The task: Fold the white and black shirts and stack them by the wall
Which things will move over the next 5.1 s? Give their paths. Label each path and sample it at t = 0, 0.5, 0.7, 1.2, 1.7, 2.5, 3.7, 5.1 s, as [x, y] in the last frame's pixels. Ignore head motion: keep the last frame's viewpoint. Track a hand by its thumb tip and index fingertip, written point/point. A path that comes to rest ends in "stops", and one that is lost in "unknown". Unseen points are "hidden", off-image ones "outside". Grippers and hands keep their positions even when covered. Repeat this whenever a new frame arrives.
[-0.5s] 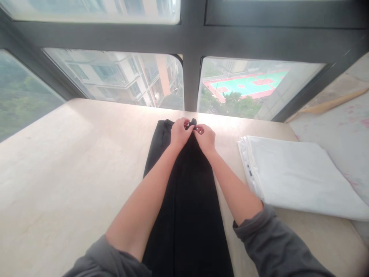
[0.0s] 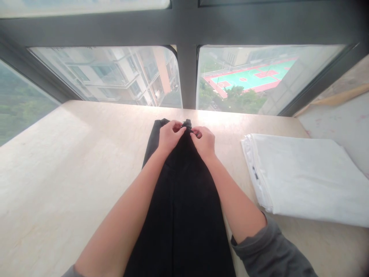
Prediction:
black shirt: [180, 206] [180, 207] [180, 207] [180, 206] [182, 204] [182, 205] [185, 199] [190, 205]
left hand: [185, 128]/[183, 126] [185, 125]/[182, 127] [185, 122]/[184, 128] [190, 125]/[185, 125] [191, 126]/[190, 127] [188, 142]/[191, 132] [196, 132]/[196, 123] [197, 136]/[194, 125]
right hand: [193, 133]/[190, 131] [193, 135]/[188, 133] [195, 133]/[191, 132] [197, 132]/[193, 130] [201, 130]/[197, 129] [200, 125]/[205, 117] [197, 117]/[197, 118] [191, 113]/[192, 113]

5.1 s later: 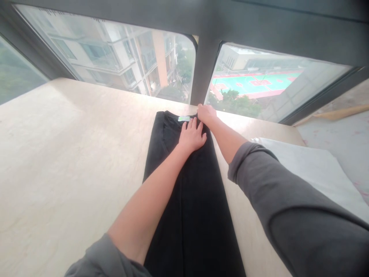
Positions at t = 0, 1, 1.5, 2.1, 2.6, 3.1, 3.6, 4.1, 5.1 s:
black shirt: [191, 200] [193, 263] [206, 276] outside outside [203, 224] [203, 224] [202, 222] outside
left hand: [206, 133]/[202, 121] outside outside outside unknown
right hand: [199, 108]/[200, 109] outside outside outside outside [242, 203]/[237, 191] [246, 206]/[242, 191] [222, 273]/[220, 234] outside

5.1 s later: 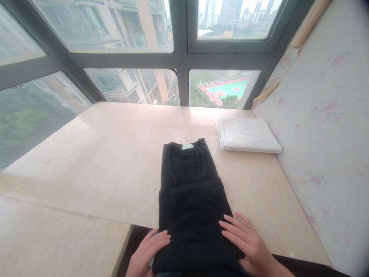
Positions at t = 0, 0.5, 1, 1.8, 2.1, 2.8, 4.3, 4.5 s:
black shirt: [191, 206] [185, 184] [183, 170] [186, 178] [196, 188] [201, 195] [249, 129] [249, 129]
left hand: [159, 252]/[170, 243] [150, 195]/[152, 191] [159, 160]/[154, 155] [184, 173]/[178, 160] [193, 182]/[189, 167] [181, 183]/[176, 183] [219, 136]/[218, 137] [218, 160]/[218, 165]
right hand: [240, 247]/[220, 232] [224, 170]/[222, 167] [200, 147]/[200, 141] [189, 165]/[189, 154] [203, 174]/[201, 165] [227, 187]/[228, 184] [263, 146]/[261, 142] [233, 178]/[232, 183]

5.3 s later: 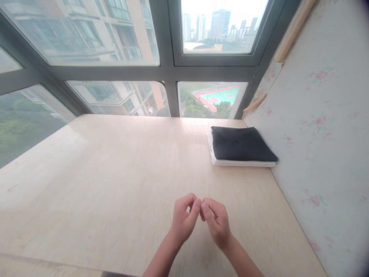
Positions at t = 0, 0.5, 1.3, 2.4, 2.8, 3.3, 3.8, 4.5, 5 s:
black shirt: [241, 144] [241, 144] [241, 144] [241, 144] [241, 144] [241, 144] [239, 144] [237, 145] [227, 131]
left hand: [199, 200]/[196, 214] [196, 198]/[194, 209] [196, 198]/[194, 209] [196, 198]/[195, 209] [196, 198]/[195, 209] [199, 199]/[195, 210] [199, 200]/[196, 210] [201, 201]/[198, 210] [197, 200]/[200, 203]
right hand: [203, 205]/[205, 220] [199, 198]/[204, 210] [199, 198]/[204, 210] [199, 198]/[204, 210] [198, 197]/[203, 210] [241, 151]/[237, 147] [241, 145]/[240, 146] [246, 142]/[246, 143] [248, 101]/[247, 102]

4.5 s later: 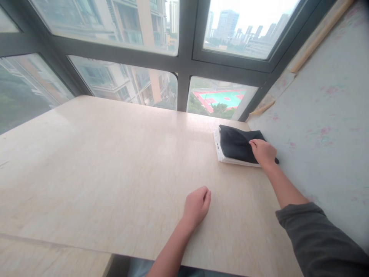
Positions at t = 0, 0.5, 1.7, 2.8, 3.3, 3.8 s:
black shirt: [242, 145] [246, 129] [172, 199] [111, 143] [118, 153] [124, 161]
left hand: [209, 193]/[205, 201] [206, 191]/[208, 194] [173, 174]/[173, 179] [98, 104]/[91, 102] unknown
right hand: [252, 143]/[250, 143] [274, 102]/[270, 103] [175, 184]/[176, 186] [197, 200]/[195, 203] [196, 202]/[193, 205] [196, 202]/[193, 206]

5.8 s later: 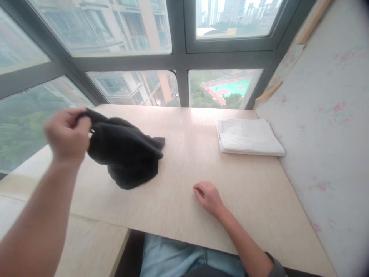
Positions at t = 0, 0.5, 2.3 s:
black shirt: [127, 152] [151, 161] [151, 161]
left hand: [104, 131]/[102, 125] [140, 173]/[142, 166] unknown
right hand: [196, 190]/[194, 192] [243, 142]/[239, 135] [217, 179]/[212, 178]

